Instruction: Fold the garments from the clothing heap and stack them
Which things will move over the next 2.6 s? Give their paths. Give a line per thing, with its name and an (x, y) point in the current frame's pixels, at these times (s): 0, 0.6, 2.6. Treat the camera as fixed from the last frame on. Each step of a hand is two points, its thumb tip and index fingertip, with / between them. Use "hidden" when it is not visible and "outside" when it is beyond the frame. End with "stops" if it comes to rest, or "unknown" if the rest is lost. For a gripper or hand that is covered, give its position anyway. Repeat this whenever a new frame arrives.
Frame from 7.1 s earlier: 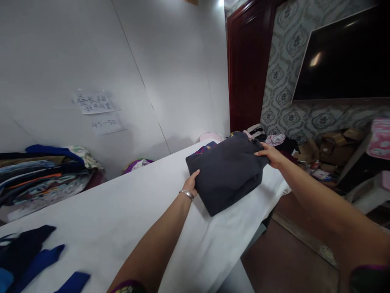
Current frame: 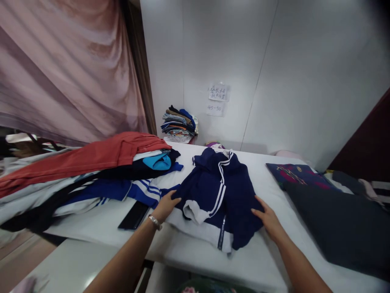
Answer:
navy zip jacket with white trim: (216, 198) (221, 210) (227, 209)
left hand: (182, 196)/(179, 192) (171, 217)/(168, 211) (199, 184)/(199, 180)
right hand: (253, 207)/(255, 194) (273, 228)/(271, 220) (313, 191)/(312, 194)

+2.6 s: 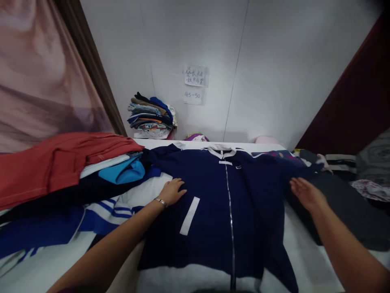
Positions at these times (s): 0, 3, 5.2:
navy zip jacket with white trim: (219, 212) (220, 222) (222, 208)
left hand: (184, 189)/(185, 184) (168, 189)/(163, 188) (186, 152)/(184, 153)
right hand: (301, 179)/(300, 182) (270, 227)/(263, 208) (249, 157)/(250, 157)

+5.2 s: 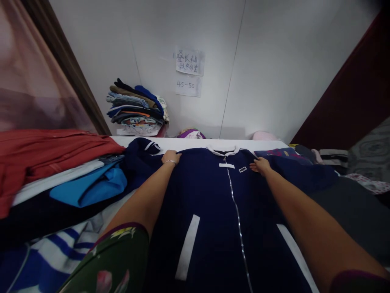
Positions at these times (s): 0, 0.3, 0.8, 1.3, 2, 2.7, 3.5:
navy zip jacket with white trim: (225, 220) (228, 217) (220, 207) (222, 205) (233, 215) (229, 208) (226, 210)
left hand: (181, 153)/(178, 155) (177, 136)/(174, 138) (183, 149)/(177, 142) (192, 224)/(195, 208) outside/(209, 289) (168, 204)/(163, 211) (152, 213)/(143, 219)
right hand: (254, 158)/(254, 157) (262, 142)/(261, 140) (234, 155)/(238, 147) (263, 208)/(258, 196) (341, 268)/(323, 232) (294, 217)/(290, 209) (303, 222)/(299, 214)

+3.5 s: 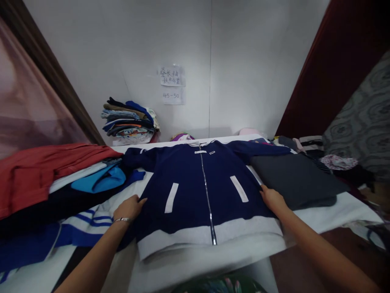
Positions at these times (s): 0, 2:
left hand: (146, 197)/(140, 204) (209, 181)/(202, 169)
right hand: (262, 191)/(262, 187) (222, 170)/(221, 168)

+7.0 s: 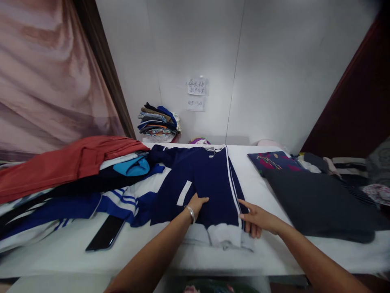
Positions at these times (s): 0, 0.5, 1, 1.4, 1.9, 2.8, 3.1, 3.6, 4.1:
left hand: (211, 200)/(208, 194) (211, 203)/(208, 195) (211, 203)/(207, 196) (211, 201)/(208, 194) (211, 199)/(208, 193) (211, 202)/(209, 194) (211, 206)/(208, 196) (211, 214)/(203, 195) (224, 248)/(226, 230)
right hand: (239, 216)/(240, 202) (227, 164)/(227, 160) (215, 158)/(217, 155) (221, 164)/(223, 161) unknown

